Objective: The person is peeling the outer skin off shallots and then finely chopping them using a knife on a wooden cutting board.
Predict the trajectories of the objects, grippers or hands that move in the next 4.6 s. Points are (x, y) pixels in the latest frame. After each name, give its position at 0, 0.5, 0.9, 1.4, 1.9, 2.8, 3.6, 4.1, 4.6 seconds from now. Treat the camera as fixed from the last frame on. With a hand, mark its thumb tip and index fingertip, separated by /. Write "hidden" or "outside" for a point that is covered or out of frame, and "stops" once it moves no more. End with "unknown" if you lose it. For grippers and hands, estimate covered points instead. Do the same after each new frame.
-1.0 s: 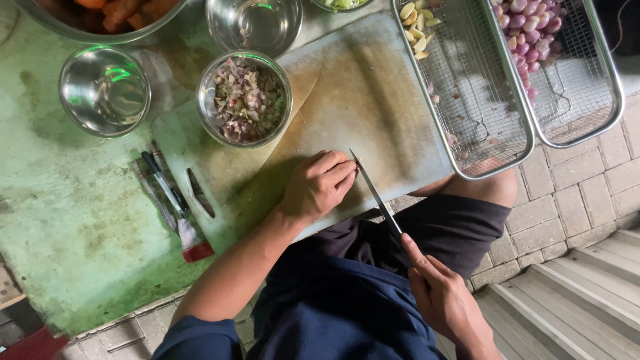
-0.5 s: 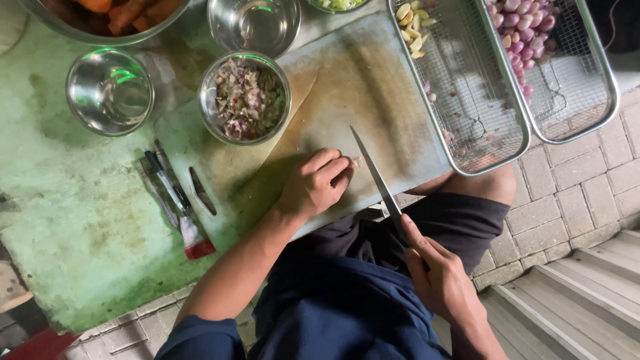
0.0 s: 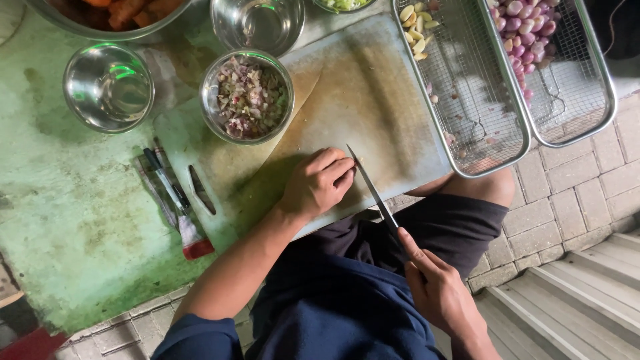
kitchen knife with black handle: (382, 206) (378, 195) (385, 209) (378, 206) (398, 202) (361, 204) (322, 174) (417, 217) (391, 226)
small cut shallot: (353, 166) (353, 165) (351, 165) (350, 163) (353, 164) (330, 166) hidden hidden hidden
left hand: (347, 163)/(349, 168) (350, 166)/(353, 167) (349, 164)/(350, 168) (347, 162)/(347, 171) (348, 166)/(351, 160) (323, 158)/(333, 153) (291, 163)/(288, 135) (266, 97)/(258, 96) (453, 129)/(456, 133)
right hand: (412, 266)/(403, 228) (402, 245)/(396, 208) (412, 266)/(406, 227) (404, 261)/(394, 223) (421, 251)/(417, 206) (386, 243)/(381, 202) (359, 220)/(340, 194) (430, 277)/(433, 240) (410, 269)/(402, 236)

